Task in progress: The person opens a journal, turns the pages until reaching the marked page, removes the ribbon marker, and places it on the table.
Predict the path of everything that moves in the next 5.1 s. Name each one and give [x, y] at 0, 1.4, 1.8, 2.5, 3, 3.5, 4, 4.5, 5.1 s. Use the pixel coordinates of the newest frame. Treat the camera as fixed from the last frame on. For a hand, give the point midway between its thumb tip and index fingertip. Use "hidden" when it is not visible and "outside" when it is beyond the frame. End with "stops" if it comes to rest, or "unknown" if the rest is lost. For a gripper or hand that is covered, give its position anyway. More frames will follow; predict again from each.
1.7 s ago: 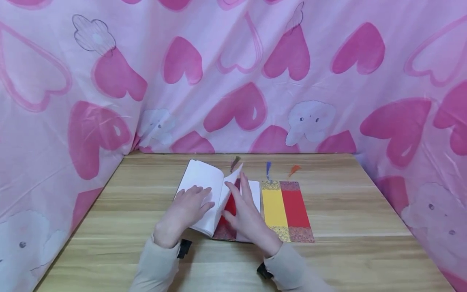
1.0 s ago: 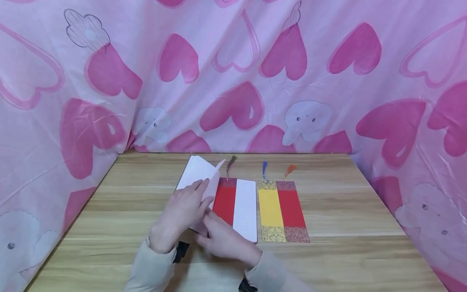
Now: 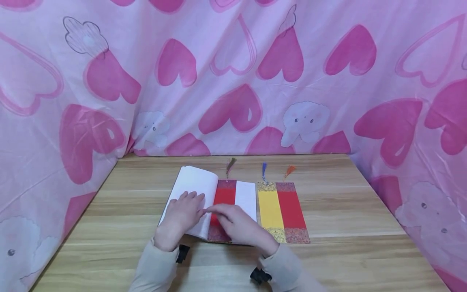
red bookmark with pink tassel: [223, 208] [221, 205] [229, 192] [263, 170] [288, 166] [303, 165] [310, 192] [312, 200] [315, 209]
right hand: [210, 215] [230, 201] [240, 191] [276, 172] [302, 166] [316, 163] [322, 187] unknown

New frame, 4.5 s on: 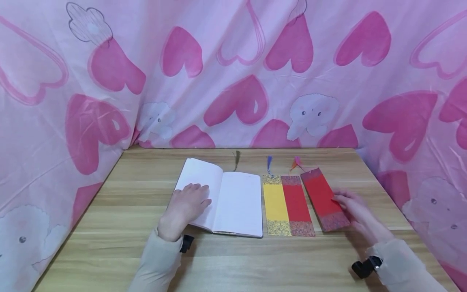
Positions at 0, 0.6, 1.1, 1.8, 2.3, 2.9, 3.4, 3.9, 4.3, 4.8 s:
red bookmark with pink tassel: [319, 195] [321, 204] stops
left hand: [209, 198] [209, 198] [209, 197] [209, 199] [209, 201] [209, 200] [209, 201] [206, 196] [206, 191] [206, 182]

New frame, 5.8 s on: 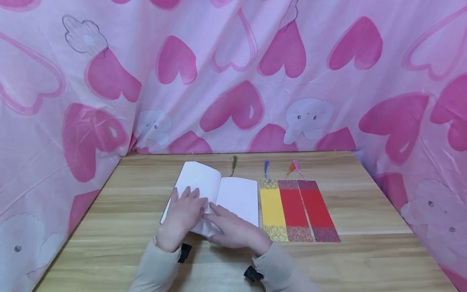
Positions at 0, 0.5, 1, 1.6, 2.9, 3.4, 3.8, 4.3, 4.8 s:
left hand: [205, 207] [205, 207] [208, 206] [204, 204] [203, 188] [212, 199] [213, 204] [207, 206] [208, 207]
right hand: [204, 227] [228, 231] [235, 222] [228, 195] [200, 210] [202, 216] [211, 226] [222, 229] [229, 229]

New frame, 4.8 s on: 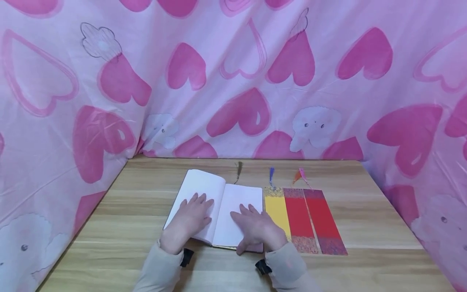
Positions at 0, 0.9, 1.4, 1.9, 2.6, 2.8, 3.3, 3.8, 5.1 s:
left hand: [212, 212] [210, 212] [206, 210] [197, 199] [207, 193] [216, 200] [222, 207] [214, 210] [214, 210]
right hand: [233, 235] [238, 217] [231, 196] [212, 209] [203, 224] [204, 227] [203, 240] [217, 221] [231, 208]

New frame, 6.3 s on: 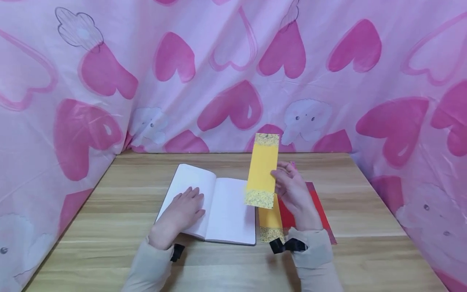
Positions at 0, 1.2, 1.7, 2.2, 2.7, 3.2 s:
yellow bookmark with green tassel: [263, 170] [325, 174] [335, 204] [336, 208] [336, 211] [337, 213]
right hand: [275, 168] [333, 173] [341, 198] unknown

